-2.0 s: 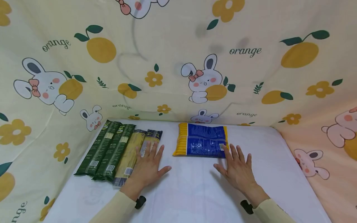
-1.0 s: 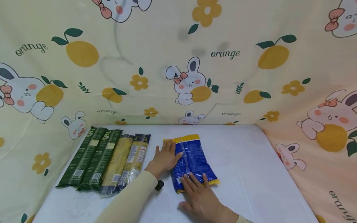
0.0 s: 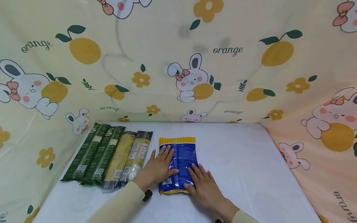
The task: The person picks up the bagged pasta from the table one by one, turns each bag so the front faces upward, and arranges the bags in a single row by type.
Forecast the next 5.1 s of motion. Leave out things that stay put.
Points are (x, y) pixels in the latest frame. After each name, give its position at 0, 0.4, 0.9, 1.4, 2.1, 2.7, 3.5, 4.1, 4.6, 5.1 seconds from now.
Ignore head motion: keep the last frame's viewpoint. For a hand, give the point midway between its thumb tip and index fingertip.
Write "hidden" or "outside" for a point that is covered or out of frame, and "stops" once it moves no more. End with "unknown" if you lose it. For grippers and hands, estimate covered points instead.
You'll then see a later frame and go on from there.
blue and yellow orecchiette bag: (178, 165) (178, 166) (179, 167) (180, 167) (179, 167) (180, 160) (189, 152) (189, 153) (181, 157) (174, 158)
left hand: (180, 159) (183, 149) (194, 139) (196, 140) (194, 137) (190, 126) (192, 116) (195, 123) (186, 123) (174, 124)
right hand: (191, 176) (204, 184) (204, 187) (204, 189) (204, 190) (205, 182) (199, 182) (188, 188) (176, 189) (187, 176)

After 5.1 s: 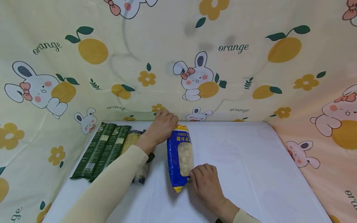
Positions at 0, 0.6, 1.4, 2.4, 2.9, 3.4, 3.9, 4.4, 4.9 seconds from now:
blue and yellow orecchiette bag: (180, 156) (176, 155) (171, 155) (167, 155) (184, 157) (192, 158) stops
left hand: (180, 123) (177, 123) (175, 124) (167, 125) (171, 129) (181, 130) (179, 131) (183, 138) (189, 158)
right hand: (194, 174) (194, 176) (187, 181) (187, 175) (210, 171) (216, 174) (217, 173) (216, 172) (213, 170)

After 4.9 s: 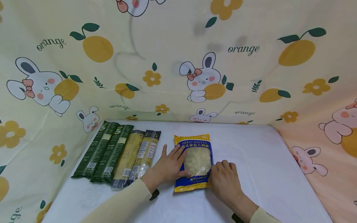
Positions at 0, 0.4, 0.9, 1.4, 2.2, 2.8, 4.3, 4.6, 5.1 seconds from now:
blue and yellow orecchiette bag: (193, 162) (192, 164) (194, 163) (202, 161) (212, 159) (219, 158) (244, 155) (253, 156) (258, 155)
left hand: (192, 161) (190, 168) (191, 169) (201, 167) (211, 166) (216, 165) (173, 150) (152, 153) (150, 156)
right hand: (218, 174) (206, 163) (203, 162) unknown

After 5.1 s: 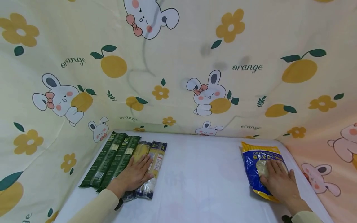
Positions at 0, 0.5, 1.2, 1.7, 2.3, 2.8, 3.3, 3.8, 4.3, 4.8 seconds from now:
blue and yellow orecchiette bag: (264, 170) (270, 170) (271, 170) (273, 171) stops
clear spaghetti pack with white label: (152, 169) (161, 170) (174, 173) (183, 175) (192, 179) (192, 179) (192, 179) (193, 178) (194, 175) (196, 162)
left hand: (156, 167) (168, 166) unknown
right hand: (268, 168) (273, 168) (274, 168) (263, 168) (211, 182) (201, 193) (201, 194) (202, 194) (201, 204) (206, 189)

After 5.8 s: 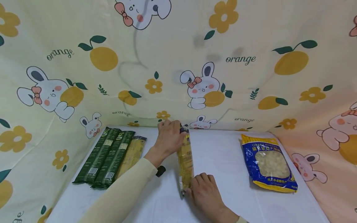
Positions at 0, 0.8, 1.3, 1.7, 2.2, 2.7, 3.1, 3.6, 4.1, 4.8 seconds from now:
clear spaghetti pack with white label: (186, 160) (183, 161) (187, 166) (189, 168) (190, 170) (190, 172) (189, 172) (192, 171) (203, 168) (207, 167)
left hand: (186, 129) (181, 130) (182, 135) (182, 136) (187, 140) (188, 154) (188, 170) (192, 170) (202, 167) (207, 166)
right hand: (194, 187) (192, 189) (198, 195) (199, 196) (200, 197) (198, 190) (192, 184) (195, 181) (204, 174) (208, 173)

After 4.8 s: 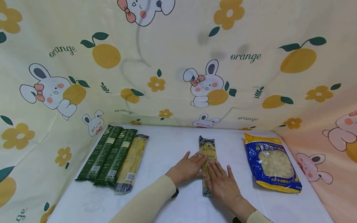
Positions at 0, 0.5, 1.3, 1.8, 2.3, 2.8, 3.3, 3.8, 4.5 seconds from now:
clear spaghetti pack with white label: (209, 166) (212, 165) (223, 161) (229, 160) stops
clear spaghetti pack with dark blue ends: (132, 163) (132, 163) (132, 163) (132, 163) (132, 163) (132, 163) (131, 162) (137, 164) (161, 165)
left hand: (210, 165) (211, 164) (218, 167) (218, 168) (194, 158) (145, 151) (134, 156) (142, 157) (166, 158)
right hand: (211, 172) (214, 171) (224, 167) (231, 166) stops

